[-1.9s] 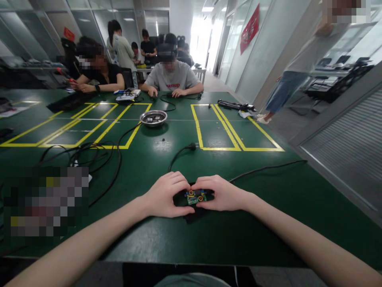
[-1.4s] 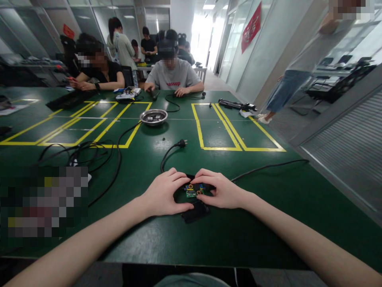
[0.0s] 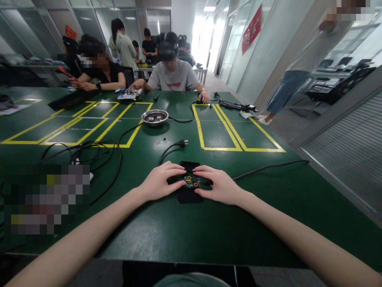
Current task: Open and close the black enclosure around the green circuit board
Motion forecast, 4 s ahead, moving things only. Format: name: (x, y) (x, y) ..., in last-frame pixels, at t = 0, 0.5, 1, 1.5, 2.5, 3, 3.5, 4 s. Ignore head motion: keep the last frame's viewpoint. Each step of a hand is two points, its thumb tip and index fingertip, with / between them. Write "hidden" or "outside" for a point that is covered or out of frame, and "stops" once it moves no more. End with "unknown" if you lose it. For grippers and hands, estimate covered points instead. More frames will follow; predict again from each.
green circuit board with black power cord: (192, 182) (191, 179) (191, 178) (196, 189) (192, 186) (192, 186) (190, 181) (191, 181)
left hand: (185, 184)/(187, 175) (182, 177)/(182, 177) (182, 177)/(181, 178) (181, 187)/(183, 188) (177, 185)/(177, 187) (180, 185)/(175, 191) (178, 176)/(174, 183) (179, 171)/(180, 170)
right hand: (196, 191)/(191, 179) (197, 192)/(191, 178) (197, 189)/(191, 174) (208, 179)/(216, 188) (205, 177)/(212, 185) (202, 177)/(210, 186) (201, 170)/(205, 176) (200, 169)/(201, 172)

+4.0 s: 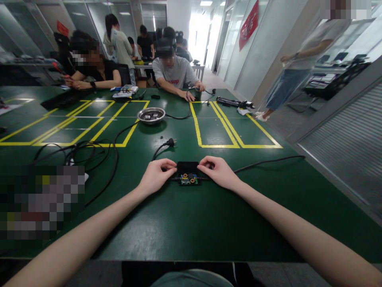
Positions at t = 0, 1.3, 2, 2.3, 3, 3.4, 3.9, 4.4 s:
black enclosure lid: (187, 167) (190, 175) (189, 176) (190, 177) (190, 179) (189, 179) (186, 176) (189, 178)
left hand: (177, 169)/(177, 168) (173, 178)/(179, 173) (181, 185)/(185, 173) (183, 184)/(184, 176) (187, 187)/(185, 178) stops
right hand: (197, 167)/(199, 170) (202, 183)/(202, 177) (196, 185)/(188, 175) (193, 187)/(189, 178) (191, 187)/(191, 180) (192, 187)/(186, 177) (195, 183)/(187, 174) (193, 185)/(189, 177)

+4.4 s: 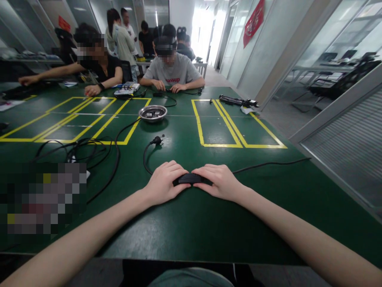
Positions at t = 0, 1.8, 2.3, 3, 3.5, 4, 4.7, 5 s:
green circuit board with black power cord: hidden hidden hidden (263, 142) (271, 141) (245, 159) (194, 198) (194, 190)
black enclosure lid: (191, 177) hidden (263, 139) (273, 138) hidden hidden (192, 189) (190, 178)
black enclosure base: (191, 182) hidden (261, 143) (262, 146) (260, 144) (240, 165) (193, 214) (194, 210)
left hand: (191, 185)/(189, 178) (185, 183)/(191, 173) (185, 183)/(191, 174) (184, 184)/(190, 176) (184, 184)/(190, 177) (185, 186)/(190, 181) (194, 213)/(186, 196) (190, 203)/(188, 187)

